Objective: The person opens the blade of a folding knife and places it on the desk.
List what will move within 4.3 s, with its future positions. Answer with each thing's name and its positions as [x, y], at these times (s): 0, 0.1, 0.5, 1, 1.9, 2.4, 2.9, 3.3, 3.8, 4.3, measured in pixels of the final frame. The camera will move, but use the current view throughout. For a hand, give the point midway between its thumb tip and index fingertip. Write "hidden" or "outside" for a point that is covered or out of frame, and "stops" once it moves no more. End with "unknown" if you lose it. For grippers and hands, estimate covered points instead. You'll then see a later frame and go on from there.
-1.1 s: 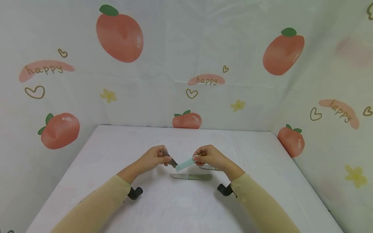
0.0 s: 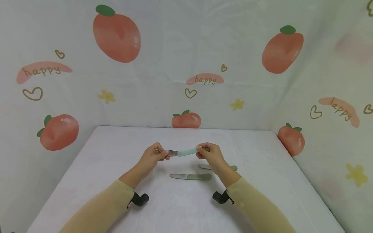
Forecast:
folding knife with mint-blue handle: [184, 153] [184, 150] [183, 148] [180, 154] [176, 164] [170, 166] stops
left hand: [164, 154] [164, 152] [164, 150] [161, 155] [156, 167] [149, 169] [146, 170] stops
right hand: [195, 149] [195, 147] [195, 145] [193, 153] [190, 165] [183, 168] stops

